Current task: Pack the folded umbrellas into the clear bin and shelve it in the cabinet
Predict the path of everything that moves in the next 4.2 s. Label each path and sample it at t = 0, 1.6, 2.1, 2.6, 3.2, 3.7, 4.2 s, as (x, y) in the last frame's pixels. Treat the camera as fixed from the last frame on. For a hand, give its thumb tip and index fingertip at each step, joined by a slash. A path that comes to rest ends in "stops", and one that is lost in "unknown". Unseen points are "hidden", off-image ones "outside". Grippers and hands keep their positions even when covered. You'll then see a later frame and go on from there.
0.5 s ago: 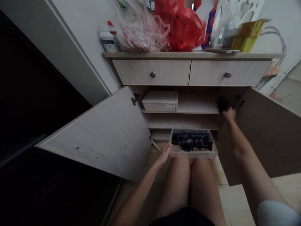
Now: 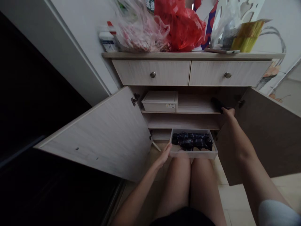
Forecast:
clear plastic bin: (193, 146) (194, 147) (194, 146) (194, 145) (204, 144) (208, 130) (207, 128)
white storage box shell: (160, 102) (160, 102) (164, 105) (167, 107) (157, 114) (162, 121) (166, 122)
navy folded umbrella: (221, 105) (194, 149) stops
left hand: (172, 143)/(174, 140) (162, 123)/(163, 125) unknown
right hand: (221, 108)/(225, 108) (212, 140)/(206, 141) unknown

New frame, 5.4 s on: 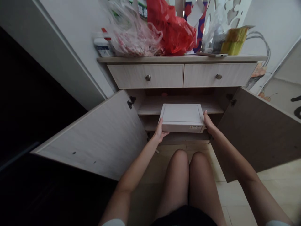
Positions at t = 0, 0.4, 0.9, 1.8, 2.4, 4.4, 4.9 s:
white storage box shell: (182, 119) (184, 108) (183, 106) (182, 103) (182, 99) stops
left-hinged wooden cabinet door: (103, 137) (103, 137) (103, 137) (103, 137) (103, 137) (103, 135) (113, 136)
right-hinged wooden cabinet door: (254, 134) (254, 134) (254, 134) (254, 134) (254, 134) (254, 134) (244, 131)
left hand: (161, 118)/(164, 120) (166, 106)/(166, 111) (167, 105)/(167, 110) (168, 109)/(167, 107) unknown

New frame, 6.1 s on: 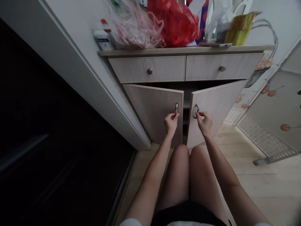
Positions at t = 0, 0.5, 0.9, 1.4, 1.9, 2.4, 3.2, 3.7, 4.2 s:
left-hinged wooden cabinet door: (159, 112) (158, 111) (157, 111) (157, 109) (157, 110) (157, 110) (157, 110) (157, 112) (154, 118)
left hand: (178, 114)/(177, 115) (180, 108)/(180, 108) (181, 105)/(180, 106) (181, 103)/(180, 104) (181, 103)/(179, 101) (172, 114)/(171, 106) (179, 101)/(178, 100) (179, 108)/(180, 107) (166, 125)/(166, 124)
right hand: (198, 112)/(197, 114) (191, 104)/(191, 107) (189, 101)/(189, 103) (188, 99)/(188, 101) (187, 100)/(191, 98) (200, 119)/(200, 102) (189, 102)/(190, 99) (191, 106)/(190, 105) (207, 120)/(207, 120)

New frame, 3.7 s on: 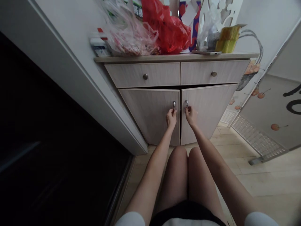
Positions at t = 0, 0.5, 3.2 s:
left-hinged wooden cabinet door: (153, 116) (151, 123) (107, 132)
right-hinged wooden cabinet door: (206, 113) (212, 118) (230, 110)
left hand: (175, 111)/(176, 111) (163, 129)/(162, 128) (170, 100)/(170, 95)
right hand: (187, 109)/(186, 109) (202, 123)/(202, 123) unknown

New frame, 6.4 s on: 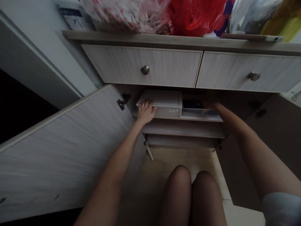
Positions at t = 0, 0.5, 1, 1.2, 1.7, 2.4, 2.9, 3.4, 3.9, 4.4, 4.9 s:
left-hinged wooden cabinet door: (78, 154) (78, 154) (78, 154) (78, 154) (78, 154) (105, 158) (150, 139) (157, 128) (156, 125) (156, 125) (155, 129)
right-hinged wooden cabinet door: (276, 139) (276, 139) (276, 139) (276, 139) (276, 139) (264, 158) (234, 138) (225, 130) (223, 127) (224, 126) (225, 129)
left hand: (155, 108)/(153, 102) (154, 108)/(153, 102) (154, 108)/(153, 101) (154, 108)/(153, 102) (126, 118)/(120, 104) (37, 221)/(52, 198) (165, 154)/(164, 151) (185, 125)/(184, 125) (187, 118)/(186, 118) (187, 115)/(186, 114) (184, 121)/(183, 120)

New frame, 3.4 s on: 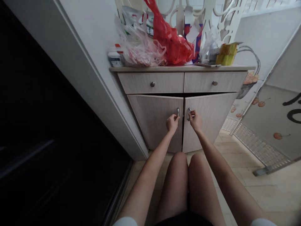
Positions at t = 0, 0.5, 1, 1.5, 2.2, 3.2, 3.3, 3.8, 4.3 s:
left-hinged wooden cabinet door: (159, 122) (159, 120) (158, 119) (158, 120) (158, 120) (158, 120) (158, 120) (158, 120) (152, 128)
right-hinged wooden cabinet door: (208, 121) (207, 119) (207, 118) (207, 119) (208, 119) (208, 119) (208, 119) (207, 120) (220, 125)
left hand: (179, 117)/(178, 118) (180, 113)/(179, 114) (180, 111)/(179, 112) (178, 116)/(177, 115) (168, 116)/(172, 128) (173, 115)/(175, 126) (175, 115)/(176, 125) (179, 112)/(180, 114) (153, 136)/(162, 138)
right hand: (189, 113)/(190, 114) (187, 109)/(187, 109) (186, 107)/(187, 108) (187, 107)/(189, 109) (197, 113)/(196, 124) (197, 113)/(194, 124) (197, 113)/(193, 122) (188, 109)/(185, 112) (221, 132)/(212, 135)

